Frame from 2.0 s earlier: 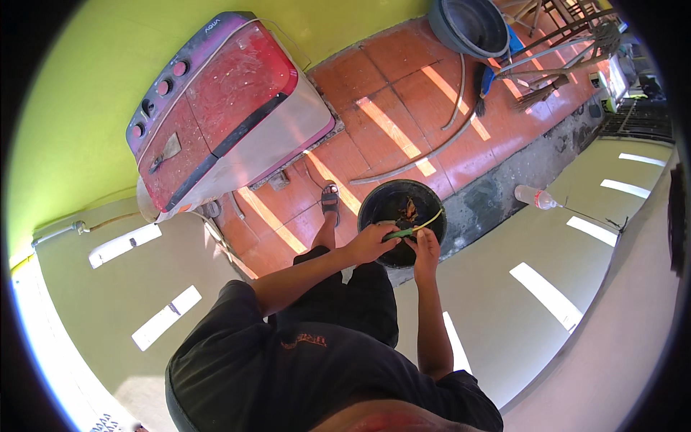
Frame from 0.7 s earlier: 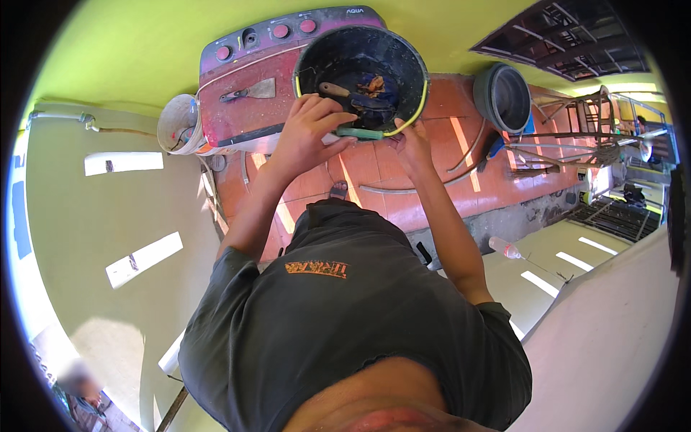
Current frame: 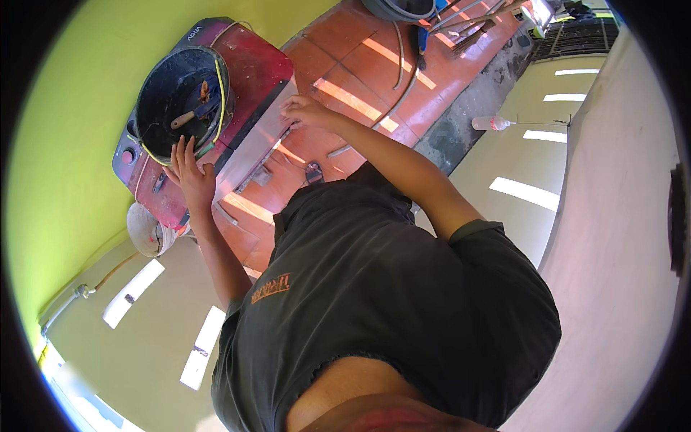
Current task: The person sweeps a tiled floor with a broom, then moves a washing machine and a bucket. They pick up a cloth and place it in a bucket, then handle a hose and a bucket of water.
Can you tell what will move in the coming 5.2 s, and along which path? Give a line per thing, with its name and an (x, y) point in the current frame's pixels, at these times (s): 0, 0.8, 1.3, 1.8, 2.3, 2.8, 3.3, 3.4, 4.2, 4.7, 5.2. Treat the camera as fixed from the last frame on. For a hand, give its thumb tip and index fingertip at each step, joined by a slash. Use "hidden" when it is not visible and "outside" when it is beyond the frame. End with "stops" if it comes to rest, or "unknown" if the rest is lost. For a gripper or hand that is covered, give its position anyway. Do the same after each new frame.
short white hose: (401, 56) (401, 56) (401, 56) (401, 56) (398, 52) (399, 49) (377, 12) (368, 5) outside outside outside
left hand: (199, 160)/(194, 138) (369, 108)/(377, 100) (365, 83)/(369, 75) (372, 79)/(372, 76) (378, 75)/(377, 72) (389, 76)/(387, 73) (367, 61)/(363, 58) (363, 54)/(360, 51) (350, 28)/(346, 27) (363, 33)/(359, 34) (362, 37)/(358, 39)
right hand: (284, 113)/(281, 109) (442, 132)/(439, 133) (436, 91)/(433, 93) (413, 73)/(414, 75) (393, 70)/(402, 70) (407, 66)/(410, 69) (402, 25)/(401, 21) (396, 14)/(394, 11) outside outside (178, 5)/(175, 4)

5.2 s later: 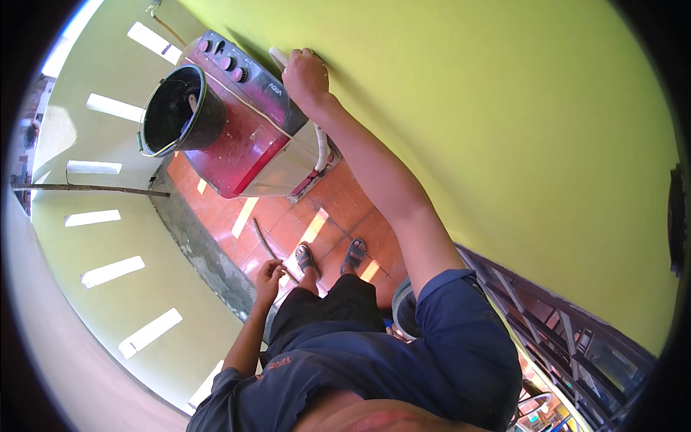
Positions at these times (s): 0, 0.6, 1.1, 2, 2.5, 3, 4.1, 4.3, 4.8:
long gray hose: (275, 257) (275, 257) (275, 257) (299, 276) (252, 262) (227, 269) (338, 250) (373, 235) (388, 144)
left hand: (279, 267)/(281, 263) (261, 288)/(262, 285) (270, 309)/(268, 307) (298, 276)/(295, 279) (256, 292)/(252, 292) (228, 310)/(223, 310) (246, 289)/(238, 280) (236, 286)/(231, 280) (209, 257)/(208, 253)
right hand: (289, 69)/(297, 64) (262, 51)/(265, 47) (345, 238)/(345, 232) (348, 281)/(344, 278) (297, 290)/(294, 286) (213, 298)/(206, 295) (346, 288)/(343, 280) (397, 300)/(400, 293) (439, 228)/(446, 216)

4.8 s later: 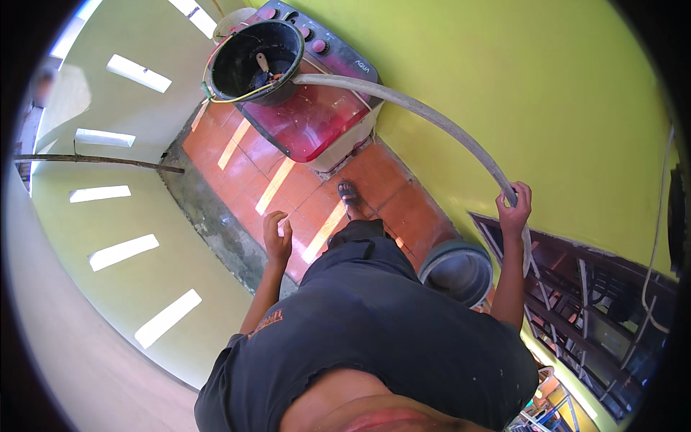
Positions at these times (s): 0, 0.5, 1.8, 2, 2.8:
long gray hose: (453, 130) (443, 96) hidden hidden hidden
left hand: (287, 222)/(285, 217) (274, 211)/(274, 206) (255, 224)/(256, 221) (261, 217)/(262, 214) (219, 207)/(220, 203)
right hand: (506, 194)/(513, 185) (487, 166)/(494, 158) (383, 71)/(385, 69) (398, 110)/(398, 110) (391, 106)/(394, 103)

